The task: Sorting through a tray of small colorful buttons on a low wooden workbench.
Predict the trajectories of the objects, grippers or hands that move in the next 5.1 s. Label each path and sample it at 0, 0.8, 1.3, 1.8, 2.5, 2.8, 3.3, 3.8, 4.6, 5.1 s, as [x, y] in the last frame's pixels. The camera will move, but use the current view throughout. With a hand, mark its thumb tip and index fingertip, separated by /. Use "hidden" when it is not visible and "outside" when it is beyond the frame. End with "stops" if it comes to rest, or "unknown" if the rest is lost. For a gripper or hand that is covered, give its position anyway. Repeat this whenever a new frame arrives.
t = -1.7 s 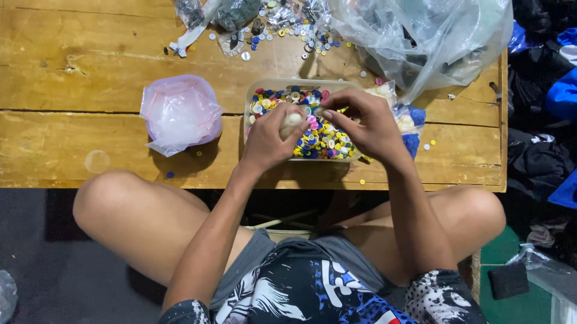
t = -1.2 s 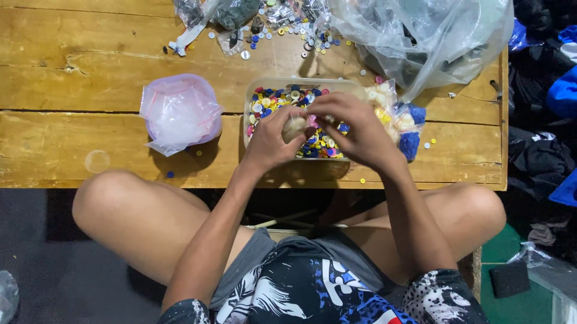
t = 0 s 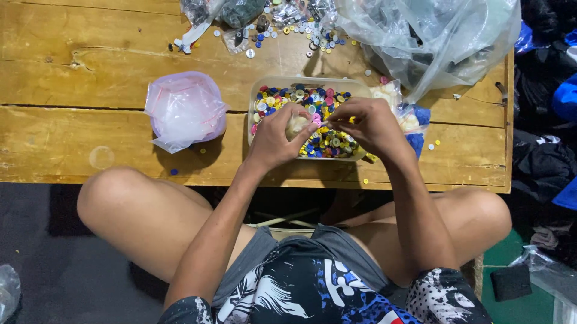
small clear bag of cream buttons: [298, 126] [301, 128] [300, 125] [302, 125] [295, 112] [286, 107] [275, 109] [267, 105] [273, 107] [273, 108]
left hand: [316, 127]/[308, 117] [311, 133]/[310, 121] [314, 137]/[318, 109] [318, 130]/[319, 110] [306, 121]/[301, 100] [296, 108]/[298, 99] [295, 105]/[285, 100] [288, 102]/[278, 95] [289, 101]/[283, 97] [291, 101]/[283, 97]
right hand: [331, 125]/[325, 120] [313, 120]/[307, 114] [315, 123]/[310, 112] [318, 122]/[317, 118] [346, 129]/[346, 124] [331, 145]/[329, 132] [317, 125]/[308, 110] [329, 134]/[324, 131] [331, 124]/[326, 119] [323, 132]/[316, 129]

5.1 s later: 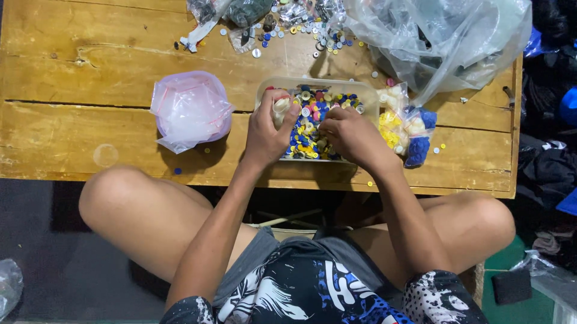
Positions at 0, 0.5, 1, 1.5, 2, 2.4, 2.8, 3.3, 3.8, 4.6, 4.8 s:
right hand: [329, 134]/[322, 131] [338, 117]/[333, 101] [331, 139]/[320, 131] [335, 150]/[332, 150] [350, 152]/[350, 155] [342, 131]/[322, 125] [334, 158]/[337, 154] [347, 128]/[334, 127] [317, 136]/[310, 129] [336, 118]/[329, 112] [337, 115]/[331, 106]

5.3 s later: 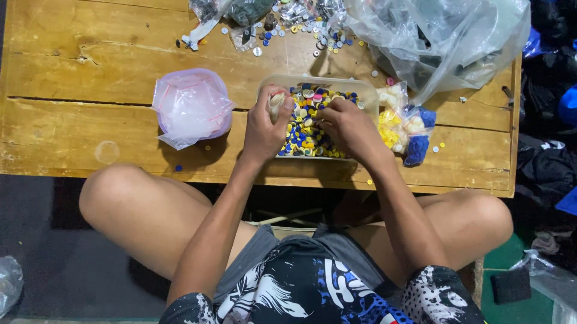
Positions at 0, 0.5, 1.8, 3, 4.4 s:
small clear bag of cream buttons: [277, 104] [279, 107] [286, 111] [306, 129] [315, 123]
left hand: [292, 99]/[289, 95] [295, 100]/[292, 97] [301, 107]/[296, 103] [314, 140]/[313, 119] [329, 134]/[328, 110]
right hand: [324, 126]/[318, 120] [331, 123]/[324, 115] [343, 116]/[335, 103] [322, 114]/[319, 104] [331, 120]/[329, 106]

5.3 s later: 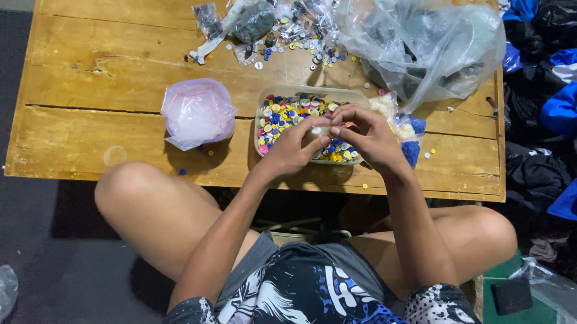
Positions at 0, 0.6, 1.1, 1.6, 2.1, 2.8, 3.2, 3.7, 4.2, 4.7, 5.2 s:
small clear bag of cream buttons: [317, 134] [319, 132] [317, 133] [322, 135] [323, 136] [387, 104] [383, 108] stops
small clear zip bag: hidden hidden hidden hidden hidden hidden hidden [201, 113] [201, 115] [313, 103] [307, 125]
left hand: [329, 137]/[332, 121] [328, 134]/[332, 122] [332, 133]/[331, 123] [323, 123]/[336, 119] [322, 122]/[331, 125] [312, 122]/[308, 113] [290, 121]/[291, 115] [211, 112]/[212, 97] [223, 109]/[224, 104] [312, 133]/[319, 118] [294, 110]/[289, 101]
right hand: [331, 132]/[331, 125] [332, 131]/[330, 125] [327, 137]/[316, 126] [330, 126]/[331, 120] [329, 129]/[332, 113] [408, 95]/[412, 98] [393, 111]/[396, 111] [393, 106]/[392, 100] [359, 130]/[352, 123] [320, 125]/[315, 116] [326, 123]/[320, 114]

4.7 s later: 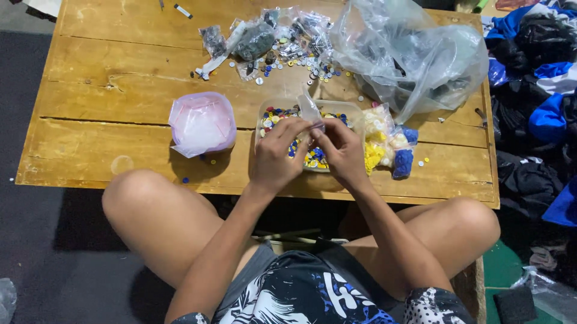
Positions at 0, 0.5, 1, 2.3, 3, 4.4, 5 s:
small clear zip bag: [309, 112] [304, 132] [306, 125] [306, 136] [303, 142] [312, 144] [313, 145]
left hand: [309, 139]/[314, 124] [291, 118]/[287, 109] [294, 120]/[287, 112] [308, 140]/[306, 127] [301, 149]/[297, 147] [305, 161]/[319, 123] [307, 159]/[315, 130]
right hand: [316, 132]/[311, 124] [322, 129]/[315, 122] [329, 118]/[326, 113] [306, 135]/[307, 129] [311, 145]/[312, 146] [313, 147]/[317, 145] [315, 144]/[317, 144]

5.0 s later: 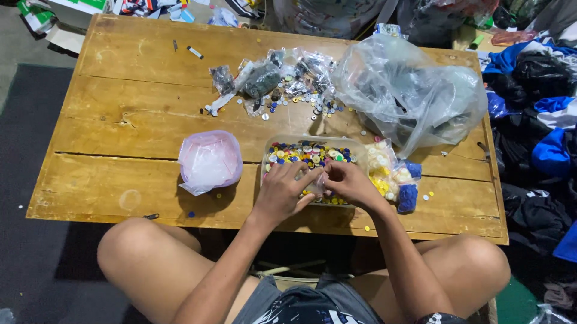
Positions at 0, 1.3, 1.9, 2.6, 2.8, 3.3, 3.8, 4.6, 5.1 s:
small clear zip bag: [318, 182] [315, 179] [301, 167] [298, 167] [295, 163] [294, 160] [303, 157] [295, 155] [300, 156]
left hand: [313, 196]/[321, 169] [316, 193]/[324, 166] [310, 181]/[309, 152] [306, 173]/[304, 151] [306, 169]/[301, 145] [305, 162]/[299, 143] [314, 167]/[308, 142] [307, 156]/[302, 138] [311, 164]/[305, 140]
right hand: [320, 180]/[322, 181] [320, 179]/[319, 178] [315, 185]/[319, 158] [332, 166]/[326, 157] [332, 167]/[325, 159] [319, 161]/[320, 154] [330, 150]/[328, 137] [325, 156]/[320, 147] [328, 157]/[324, 147]

